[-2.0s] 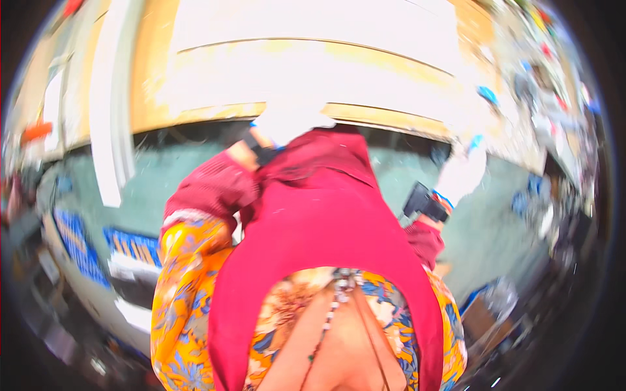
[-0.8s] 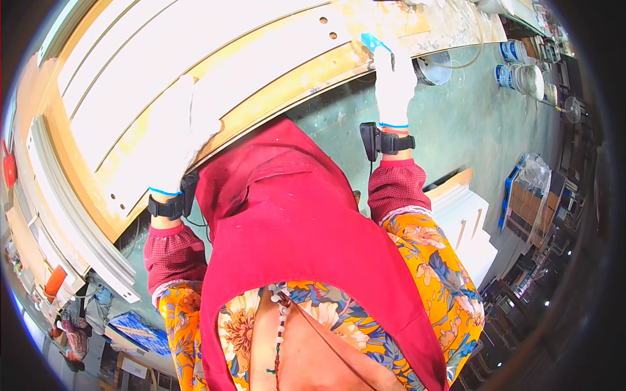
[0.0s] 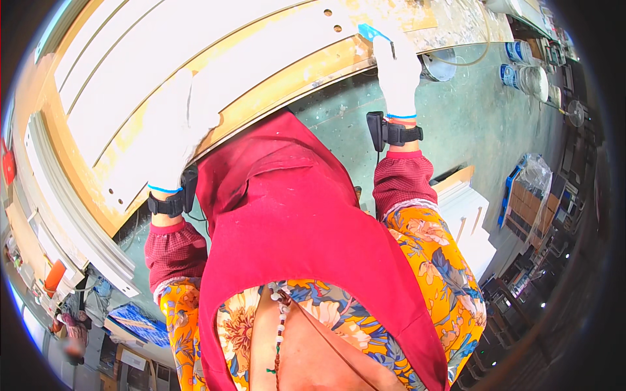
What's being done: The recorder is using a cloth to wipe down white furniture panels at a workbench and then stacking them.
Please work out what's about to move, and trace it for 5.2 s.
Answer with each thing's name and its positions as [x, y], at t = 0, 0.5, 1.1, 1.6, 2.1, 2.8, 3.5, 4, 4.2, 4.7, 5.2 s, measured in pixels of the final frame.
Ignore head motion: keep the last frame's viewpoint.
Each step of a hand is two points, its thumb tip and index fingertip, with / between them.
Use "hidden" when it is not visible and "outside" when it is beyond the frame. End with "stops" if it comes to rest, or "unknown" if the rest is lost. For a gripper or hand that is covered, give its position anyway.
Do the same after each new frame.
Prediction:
small blue scraper: [371, 32] [374, 33] [376, 32] [364, 12] outside [171, 81] [276, 25] [327, 32] [330, 30] [384, 45] [245, 91]
left hand: [215, 115]/[187, 74] [215, 116]/[188, 77] [213, 113]/[186, 75] [213, 110]/[190, 79] [211, 120]/[205, 103] [228, 95]/[211, 88] [183, 145]/[166, 122] [234, 110]/[215, 81] [283, 104]/[276, 77] [237, 112]/[216, 87] [264, 94]/[272, 82]
right hand: [380, 39]/[384, 26] [381, 40]/[386, 26] [383, 40]/[385, 25] [373, 18]/[378, 6] [359, 0]/outside [178, 81]/[176, 60] [288, 29]/[278, 9] [340, 34]/[341, 9] [345, 36]/[340, 20] [393, 47]/[386, 36] [265, 112]/[264, 87]

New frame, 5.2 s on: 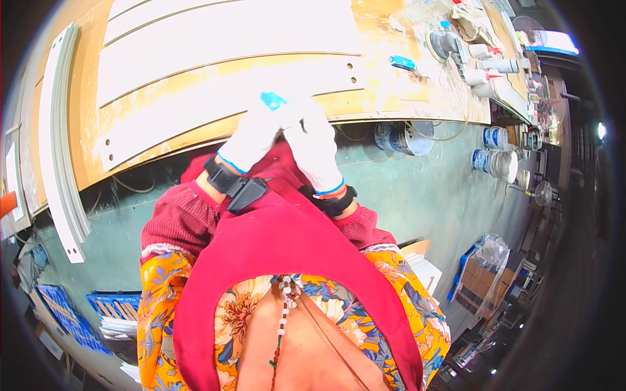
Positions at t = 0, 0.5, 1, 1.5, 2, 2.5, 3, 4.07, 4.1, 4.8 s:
small blue scraper: [273, 101] [164, 119] [160, 114] [165, 117] [168, 115] [170, 110] [170, 102] stops
left hand: [287, 109]/[296, 103] [182, 117]/[172, 113] [175, 112]/[161, 101] [174, 117]/[156, 101] [176, 111]/[158, 99] [179, 111]/[157, 97] [178, 106]/[159, 99] [177, 104]/[157, 99] [177, 104]/[157, 99] [178, 102]/[160, 95]
right hand: [283, 123]/[288, 104] [382, 92]/[394, 84] [380, 92]/[391, 78] [295, 94]/[296, 81] [300, 84]/[307, 75] [300, 88]/[300, 78] [293, 93]/[295, 82] [288, 90]/[285, 75] [289, 89]/[286, 73] [289, 83]/[291, 74]

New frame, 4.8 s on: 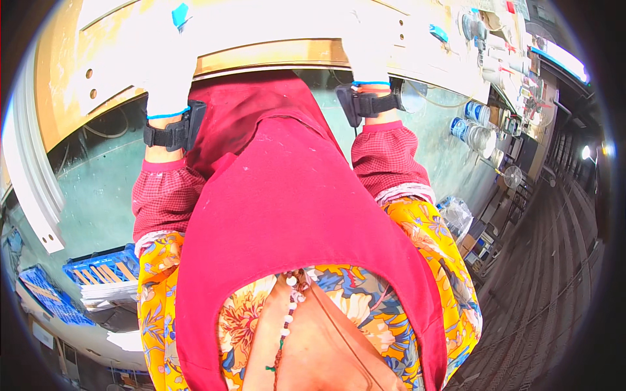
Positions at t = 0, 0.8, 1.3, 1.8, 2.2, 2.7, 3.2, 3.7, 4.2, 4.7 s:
small blue scraper: [180, 15] [178, 17] [178, 20] [184, 15] [179, 18] [182, 16] [173, 18] [123, 45] [104, 57] [105, 59]
white panel with drilled holes: [250, 26] [250, 26] [250, 26] [250, 26] [250, 26] [250, 26] [250, 26] [232, 32] [219, 36] [219, 39]
left hand: [191, 20]/[168, 9] [188, 19]/[165, 10] [189, 21]/[165, 10] [193, 20]/[169, 7] [189, 22]/[167, 10] [192, 21]/[167, 9] [184, 22]/[157, 13] [129, 64]/[112, 47] [123, 46]/[103, 46] [125, 45]/[103, 49]
right hand: [333, 19]/[333, 11] [343, 23]/[347, 19] [340, 23]/[344, 15] [341, 25]/[347, 16] [335, 24]/[336, 17] [320, 26]/[322, 18] [314, 48]/[315, 36] [418, 29]/[424, 23] outside/[490, 4] [464, 11]/[474, 4]

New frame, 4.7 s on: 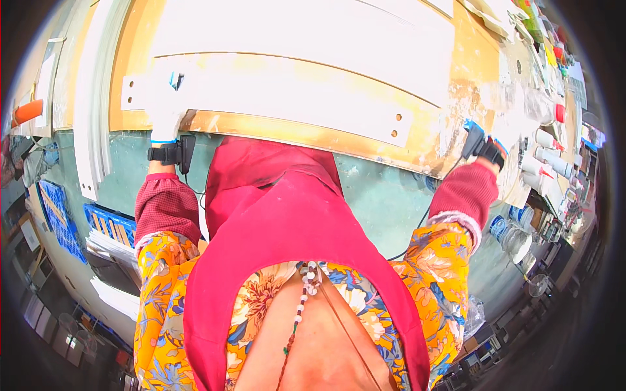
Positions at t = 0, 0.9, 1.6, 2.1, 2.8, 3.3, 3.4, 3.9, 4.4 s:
small blue scraper: [175, 80] [190, 65] [185, 67] [184, 70] [179, 77] [176, 90] [175, 96] [174, 92] [183, 77]
white panel with drilled holes: [269, 96] [263, 88] [261, 87] [273, 90] [279, 94] [265, 98] [262, 101] [254, 104] [235, 92]
clear plastic bottle with red cap: [530, 105] [387, 148] [383, 147] [405, 150] [513, 99] [525, 93] stops
off-white wiping cloth: [494, 16] [494, 16] [494, 16] [494, 16] [494, 16] outside outside [468, 9] [386, 75]
left hand: [192, 76]/[175, 70] [199, 67]/[191, 71] [194, 68]/[179, 68] [203, 67]/[193, 73] [192, 67]/[187, 72] [195, 71]/[192, 71] [194, 76]/[190, 74] [187, 82]/[186, 83] [195, 64]/[187, 62]
right hand: [510, 104]/[523, 96] [396, 159]/[411, 129] [391, 156]/[404, 125] [404, 150]/[423, 124] [502, 87]/[523, 100] outside outside outside [364, 119]/[354, 101]

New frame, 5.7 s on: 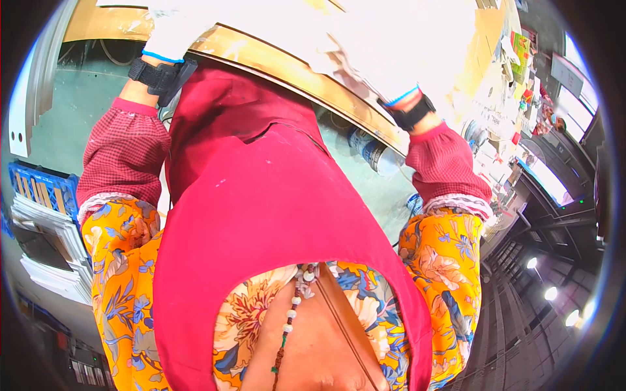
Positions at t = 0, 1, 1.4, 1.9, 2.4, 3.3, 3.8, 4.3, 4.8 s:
off-white wiping cloth: [367, 39] [345, 47] [371, 63] [388, 98] [397, 107] [353, 76] [347, 71] [368, 66] [363, 64]
left hand: outside outside outside [181, 1]/outside outside outside outside outside outside
right hand: [340, 67]/[339, 52] [330, 62]/[326, 48] [351, 62]/[355, 48] [367, 101]/[369, 88] [368, 102]/[367, 91] [329, 74]/[324, 59] [322, 77]/[319, 57] [359, 57]/[358, 50] [351, 53]/[351, 46]

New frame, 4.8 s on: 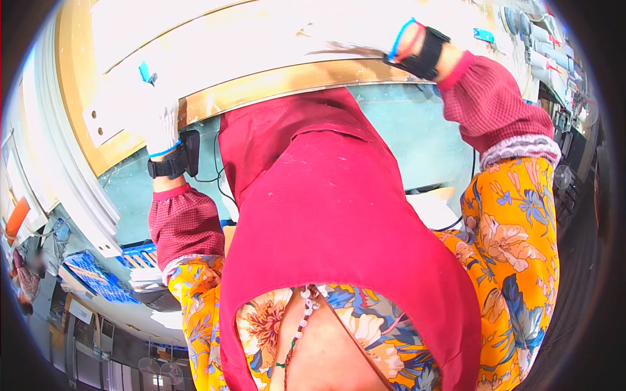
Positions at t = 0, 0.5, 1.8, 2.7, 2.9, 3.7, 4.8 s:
white panel with drilled holes: [235, 53] [234, 54] [233, 57] [234, 53] [235, 54] [245, 61] [237, 64]
off-white wiping cloth: [325, 23] [332, 25] [338, 31] [367, 31] [382, 23] [385, 21] outside
left hand: [156, 72]/[126, 73] [155, 76]/[130, 72] [161, 70]/[133, 72] [153, 75]/[127, 70] [158, 71]/[122, 72] [161, 75]/[141, 76] [166, 60]/[152, 59]
right hand: [306, 23]/[304, 14] [312, 20]/[314, 13] [312, 24]/[314, 17] [342, 33]/[348, 24] [363, 36]/[368, 26] [367, 41]/[357, 33] [358, 16]/[343, 16]

